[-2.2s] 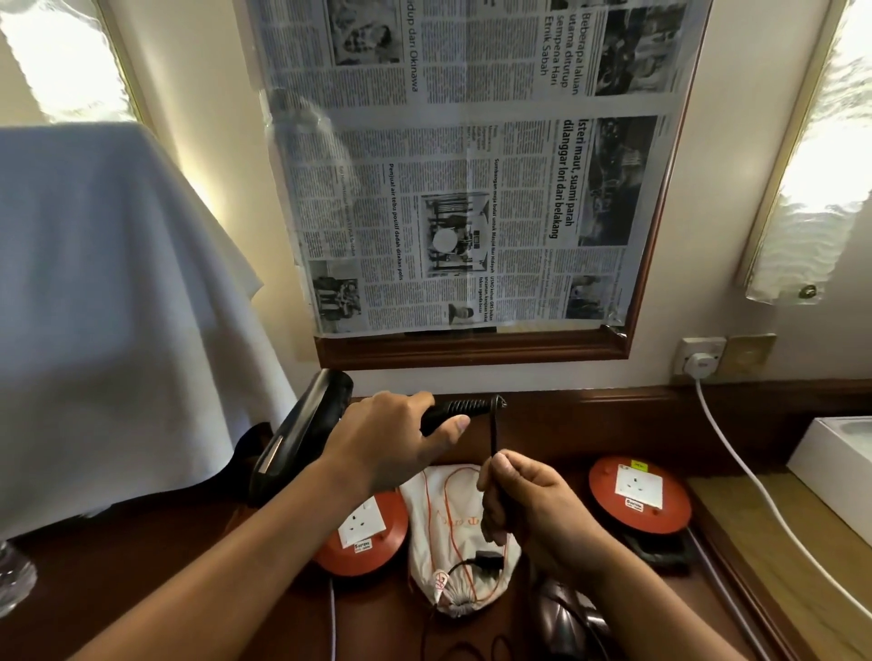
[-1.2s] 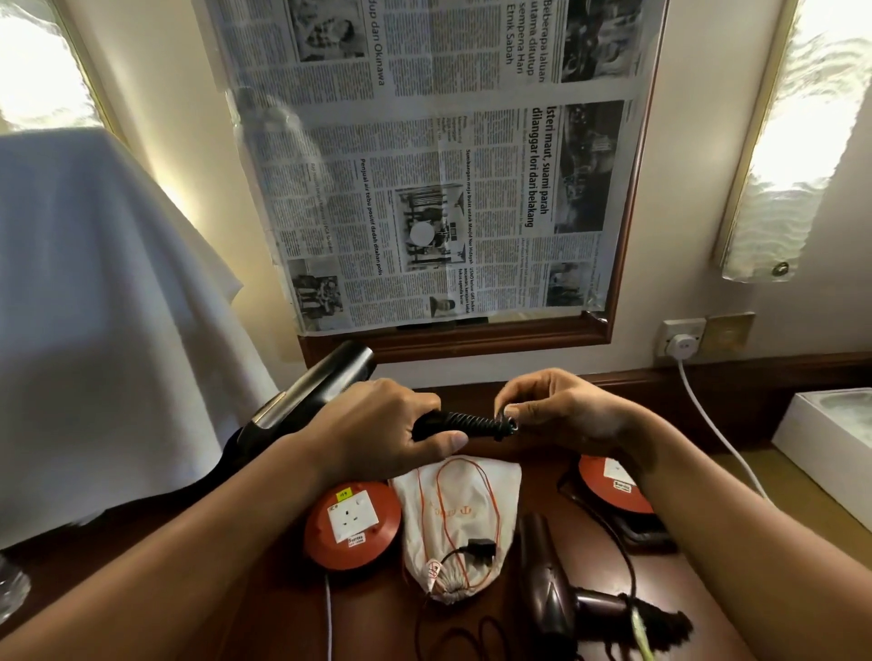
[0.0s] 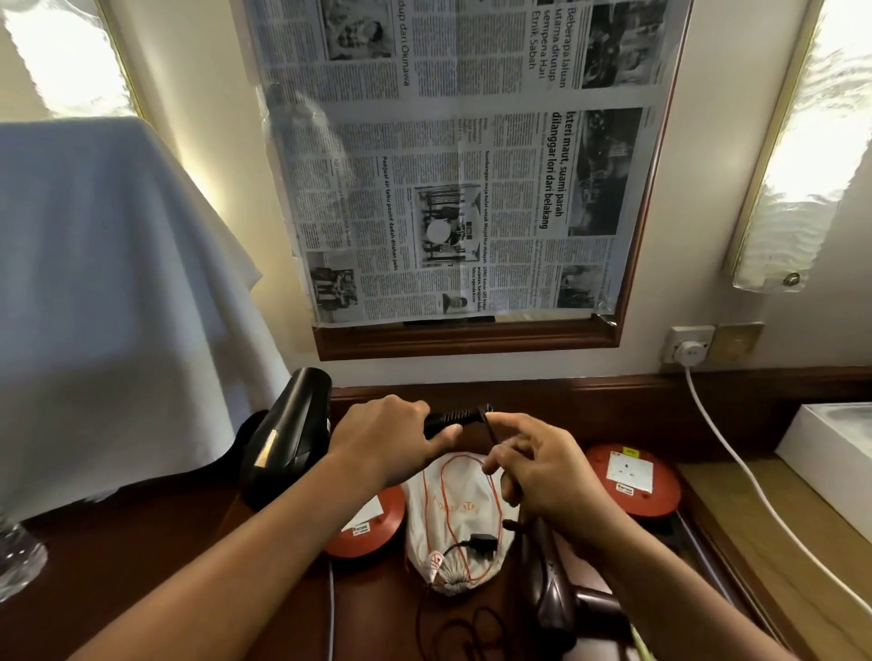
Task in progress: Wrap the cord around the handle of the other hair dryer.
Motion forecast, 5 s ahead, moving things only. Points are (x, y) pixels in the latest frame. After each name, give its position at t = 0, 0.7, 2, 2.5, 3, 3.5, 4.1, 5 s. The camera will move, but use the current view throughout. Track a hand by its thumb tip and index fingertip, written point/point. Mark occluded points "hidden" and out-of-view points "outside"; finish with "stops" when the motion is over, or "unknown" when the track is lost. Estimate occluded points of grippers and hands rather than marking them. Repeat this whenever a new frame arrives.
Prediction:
black hair dryer with cord: (308, 439) (311, 427) (330, 394) (318, 405) (321, 424) (322, 424) (315, 423) (320, 414)
left hand: (461, 421)/(420, 425) (467, 410)/(429, 409) (480, 400)/(436, 411) (478, 444)/(437, 428) (480, 427)/(437, 429) (479, 415)/(441, 408) (471, 409)/(433, 406) (479, 409)/(435, 423)
right hand: (499, 445)/(483, 418) (486, 450)/(475, 452) (510, 391)/(503, 411) (511, 402)/(497, 398) (492, 417)/(495, 423) (495, 437)/(489, 441) (490, 454)/(471, 471) (497, 450)/(494, 472)

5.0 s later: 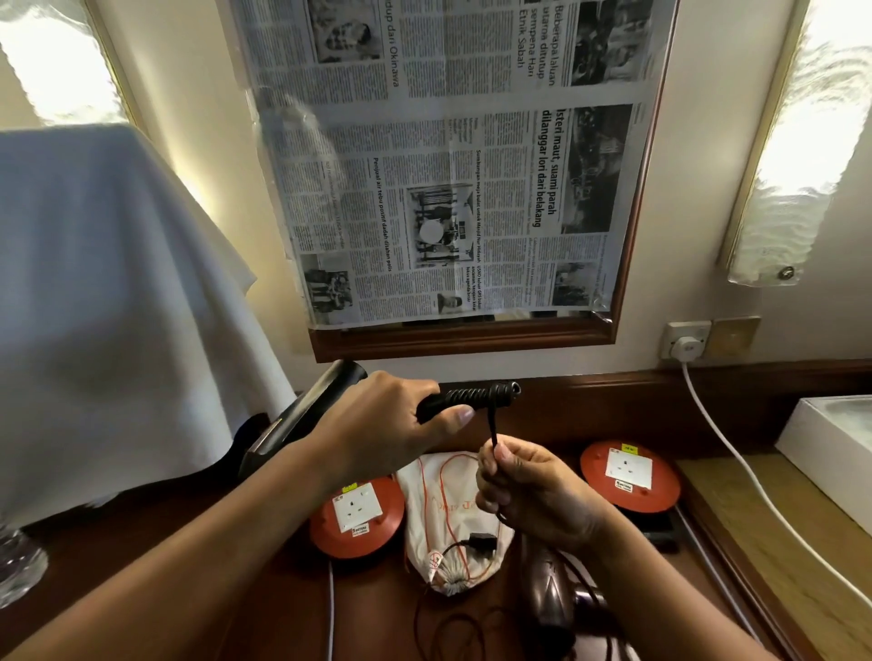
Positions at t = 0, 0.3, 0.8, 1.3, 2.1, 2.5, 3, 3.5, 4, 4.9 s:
black hair dryer with cord: (311, 416) (309, 408) (305, 413) (313, 444) (326, 442) (322, 441) (324, 435) (320, 434) (300, 443) (316, 464)
left hand: (468, 408)/(426, 422) (468, 425)/(426, 432) (475, 462)/(434, 439) (480, 434)/(439, 435) (489, 426)/(449, 431) (485, 423)/(439, 437) (486, 416)/(439, 435) (483, 441)/(446, 452) (470, 473)/(430, 459) (460, 438)/(428, 449)
right hand: (487, 449)/(486, 470) (490, 429)/(490, 446) (497, 406)/(503, 420) (485, 410)/(504, 441) (491, 453)/(489, 480) (492, 457)/(487, 493) (491, 468)/(487, 507) (497, 422)/(507, 436) (490, 409)/(511, 397) (466, 476)/(461, 481)

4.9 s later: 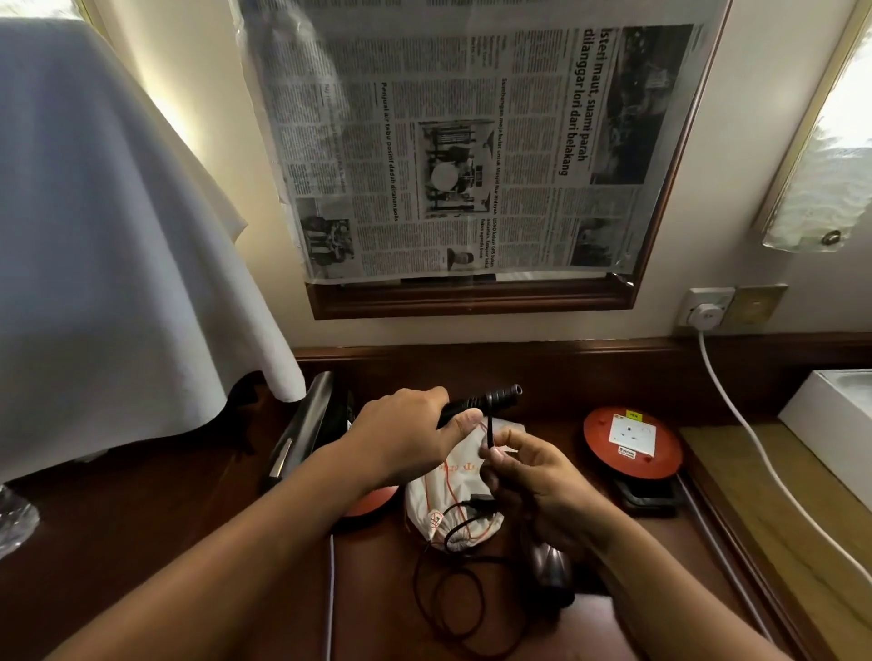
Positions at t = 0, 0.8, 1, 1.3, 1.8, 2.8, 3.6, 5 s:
black hair dryer with cord: (319, 433) (327, 408) (326, 396) (330, 398) (315, 395) (276, 411) (291, 443) (306, 410)
left hand: (478, 410)/(441, 419) (475, 418)/(449, 417) (472, 391)/(444, 389) (468, 389)/(441, 387) (450, 388)/(427, 391) (412, 455)/(407, 435) (426, 453)/(418, 426) (459, 412)/(441, 399)
right hand: (484, 450)/(477, 455) (510, 380)/(486, 416) (510, 379)/(484, 423) (496, 399)/(488, 437) (460, 422)/(456, 451) (453, 393)/(457, 383) (454, 466)/(471, 477) (479, 455)/(466, 474)

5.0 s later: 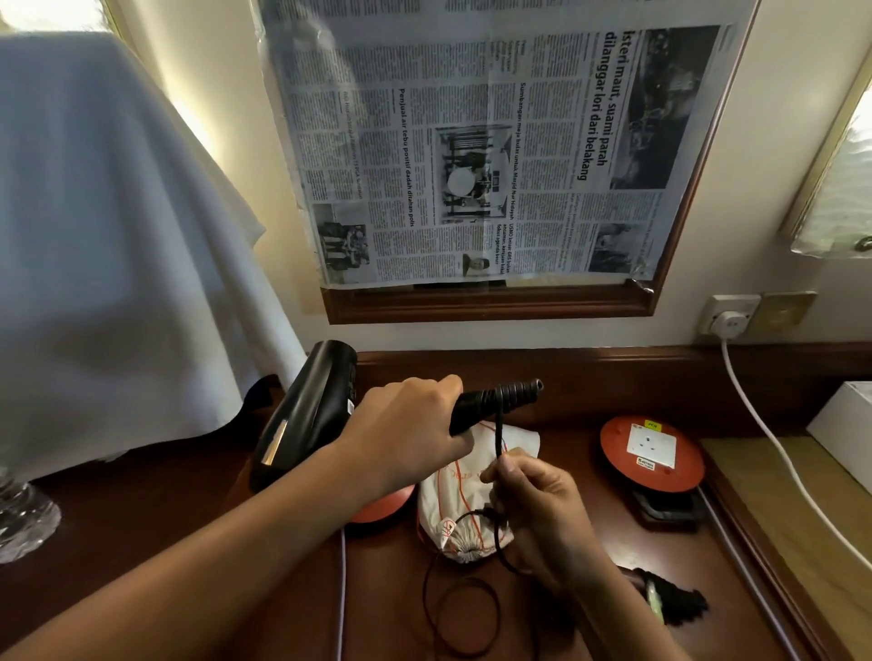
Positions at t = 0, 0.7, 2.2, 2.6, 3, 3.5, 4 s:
black hair dryer with cord: (322, 417) (320, 424) (404, 439) (386, 436) (382, 434) (398, 443) (407, 448)
left hand: (476, 421)/(457, 407) (474, 453)/(466, 428) (390, 422)/(375, 395) (370, 420)/(355, 383) (364, 418)/(342, 382) (366, 427)/(344, 395) (375, 427)/(353, 393)
right hand: (496, 466)/(482, 485) (498, 417)/(499, 434) (514, 428)/(522, 415) (488, 441)/(500, 425) (500, 456)/(493, 454) (539, 457)/(520, 480) (525, 485)/(529, 500)

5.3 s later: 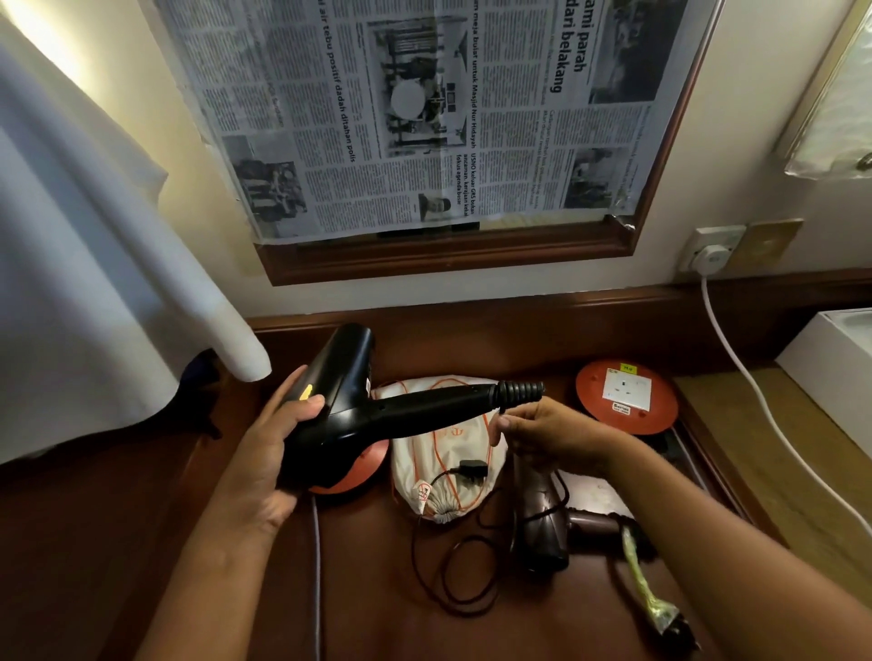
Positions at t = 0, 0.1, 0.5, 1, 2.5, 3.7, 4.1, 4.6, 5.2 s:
black hair dryer with cord: (360, 418) (361, 420) (362, 430) (360, 421) (364, 413) (376, 436) (383, 428) (376, 418) (374, 425)
left hand: (325, 404)/(324, 364) (317, 405)/(328, 365) (320, 419)/(326, 367) (332, 406)/(313, 354) (319, 397)/(304, 364) (339, 437)/(336, 371) (356, 410)/(330, 364) (340, 398)/(316, 364) (342, 407)/(312, 368)
right hand: (493, 421)/(492, 444) (498, 423)/(495, 436) (509, 389)/(508, 399) (501, 379)/(502, 391) (495, 448)/(478, 469) (508, 375)/(506, 373) (513, 375)/(511, 377) (510, 430)/(513, 443) (510, 459)/(497, 485)

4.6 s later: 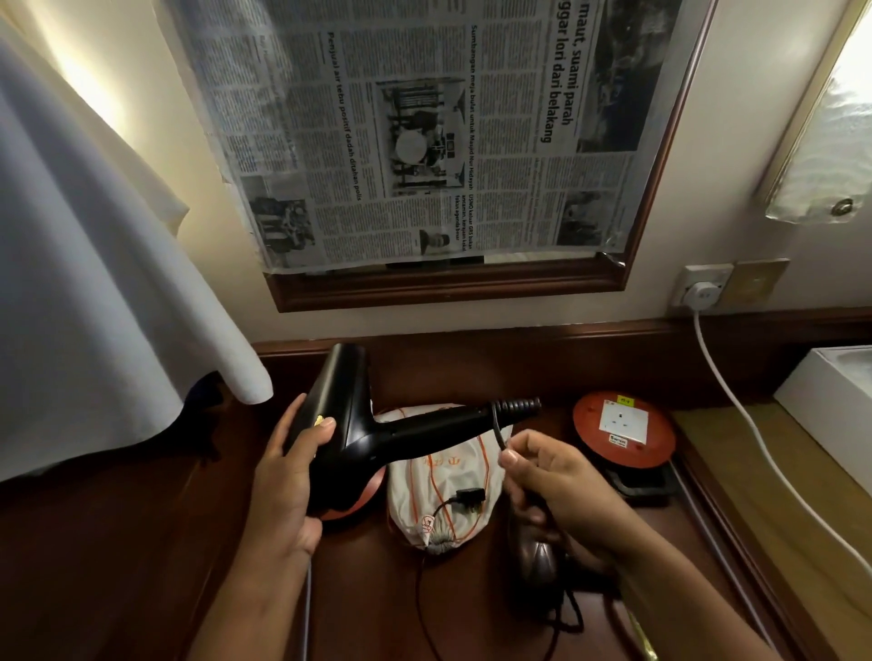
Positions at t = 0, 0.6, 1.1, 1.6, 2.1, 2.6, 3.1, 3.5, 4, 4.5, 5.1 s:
black hair dryer with cord: (369, 440) (367, 447) (362, 445) (370, 447) (372, 447) (368, 453) (362, 462) (368, 459) (361, 458) (368, 457) (318, 460)
left hand: (336, 420)/(315, 387) (337, 429)/(311, 390) (322, 425)/(321, 394) (326, 425)/(326, 392) (334, 428)/(335, 394) (335, 432)/(345, 414) (324, 448)/(332, 390) (355, 439)/(337, 384) (340, 428)/(308, 387) (343, 430)/(313, 392) (280, 434)/(262, 396)
right hand: (498, 456)/(501, 468) (497, 484)/(485, 510) (506, 491)/(487, 500) (490, 499)/(486, 510) (494, 499)/(479, 507) (488, 449)/(470, 477) (501, 439)/(496, 439) (500, 418)/(495, 432) (508, 458)/(492, 475) (485, 510)/(476, 555) (460, 507)/(509, 538)

